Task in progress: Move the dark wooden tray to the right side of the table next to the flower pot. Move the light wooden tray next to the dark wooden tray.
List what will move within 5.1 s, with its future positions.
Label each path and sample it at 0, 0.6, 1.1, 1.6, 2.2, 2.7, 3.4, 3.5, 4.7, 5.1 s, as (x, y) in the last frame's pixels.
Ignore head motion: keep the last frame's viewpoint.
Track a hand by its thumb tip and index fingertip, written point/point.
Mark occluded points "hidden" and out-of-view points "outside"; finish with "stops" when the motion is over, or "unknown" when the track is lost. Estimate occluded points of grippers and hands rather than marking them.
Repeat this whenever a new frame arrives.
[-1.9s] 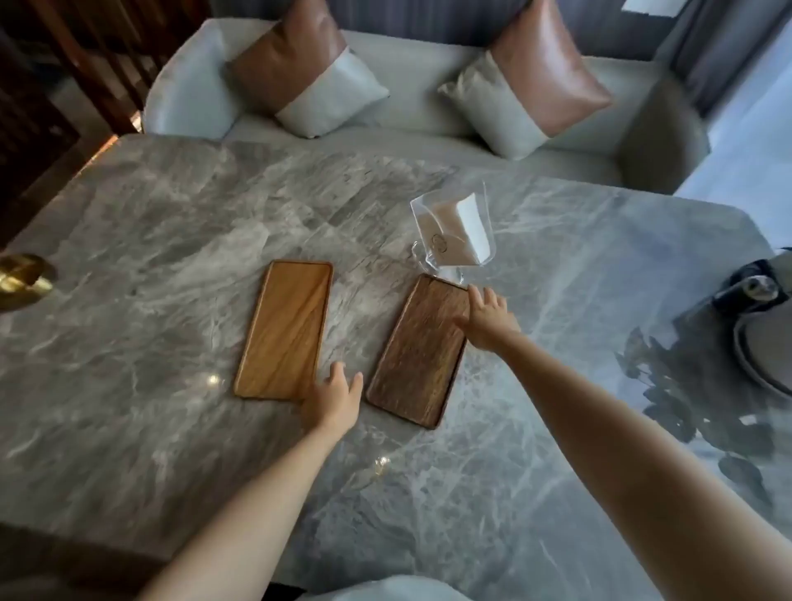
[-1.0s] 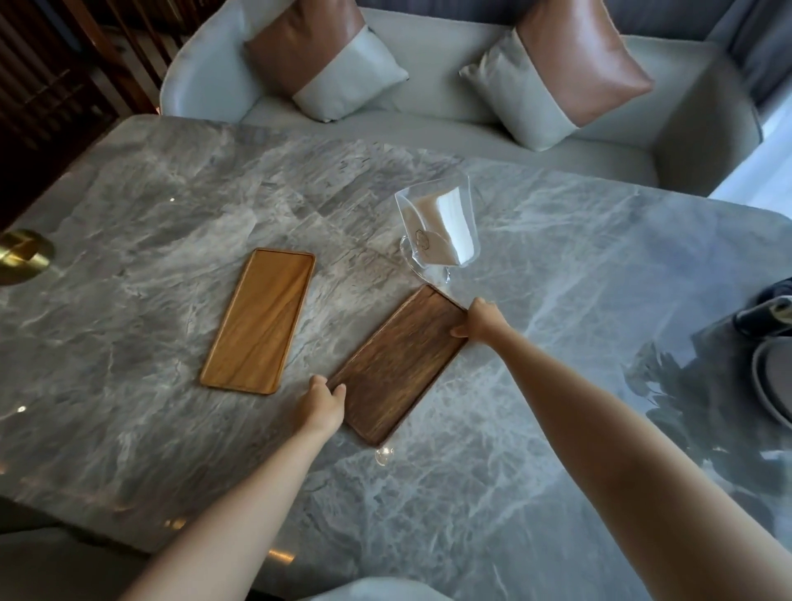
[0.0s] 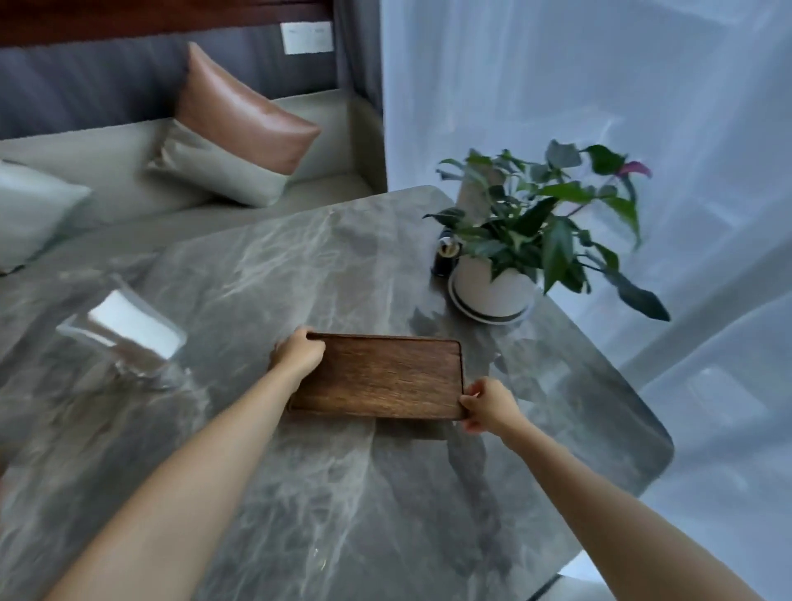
dark wooden tray: (375, 377) (435, 353) (438, 345) (441, 340) (436, 327) stops
left hand: (318, 347)/(311, 330) (416, 300)/(406, 280) (428, 289)/(421, 269) (422, 301)/(420, 268) (232, 317)/(216, 266) outside outside outside outside outside
right hand: (466, 397)/(469, 400) (489, 400)/(498, 403) (476, 391)/(484, 397) (485, 370)/(502, 372) (309, 309)/(349, 258) outside outside outside outside/(28, 445) (75, 466)/(62, 479)

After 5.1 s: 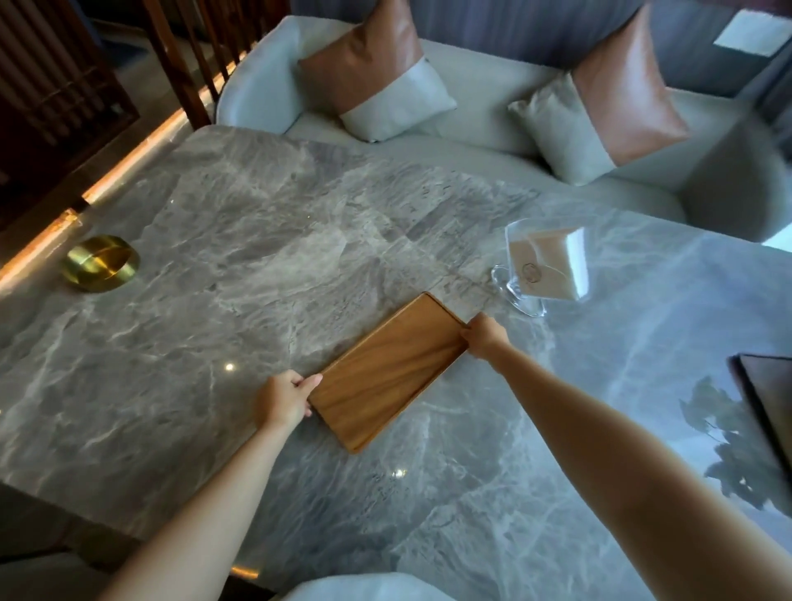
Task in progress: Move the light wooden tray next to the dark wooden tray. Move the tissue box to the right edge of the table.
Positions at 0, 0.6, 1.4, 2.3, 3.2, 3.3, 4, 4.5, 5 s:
light wooden tray: (387, 371) (551, 355) (732, 452) (742, 438) (740, 421) stops
left hand: (318, 376)/(310, 394) (483, 289)/(469, 289) (717, 371)/(697, 365) (726, 366)/(724, 342) (762, 332)/(758, 294) (765, 311)/(766, 266) (553, 231)/(544, 174) (538, 265)/(528, 204) (541, 275)/(539, 222)
right hand: (469, 332)/(467, 337) (645, 400)/(656, 411) (766, 550)/outside (745, 509)/(758, 528) outside outside (615, 256)/(666, 206) (557, 278)/(603, 239) (571, 291)/(601, 250)

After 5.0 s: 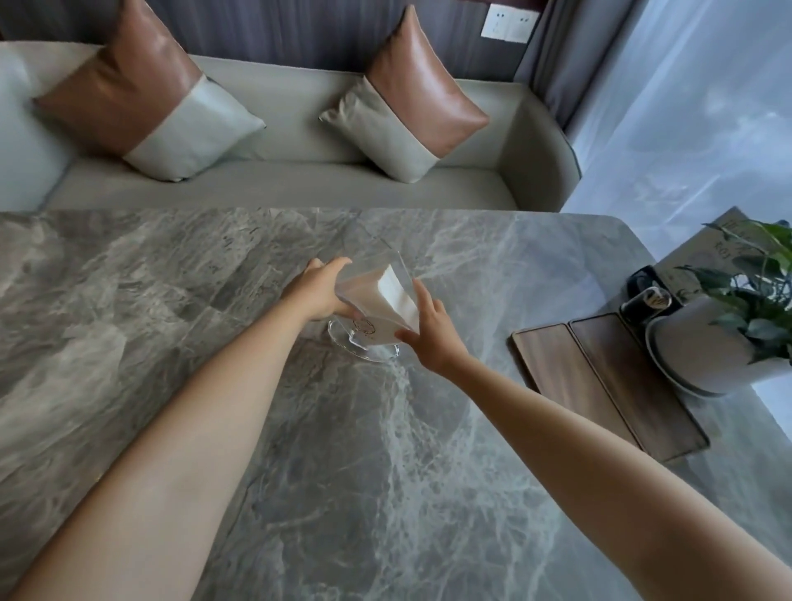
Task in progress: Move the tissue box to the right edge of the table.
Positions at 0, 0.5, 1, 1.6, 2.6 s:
clear tissue holder with white tissues: (374, 304) (466, 314) (743, 378) outside outside
left hand: (365, 319)/(350, 258) (459, 327)/(436, 265) (742, 394)/(722, 318) outside outside
right hand: (397, 331)/(416, 276) (497, 344)/(519, 282) (781, 427)/outside outside outside

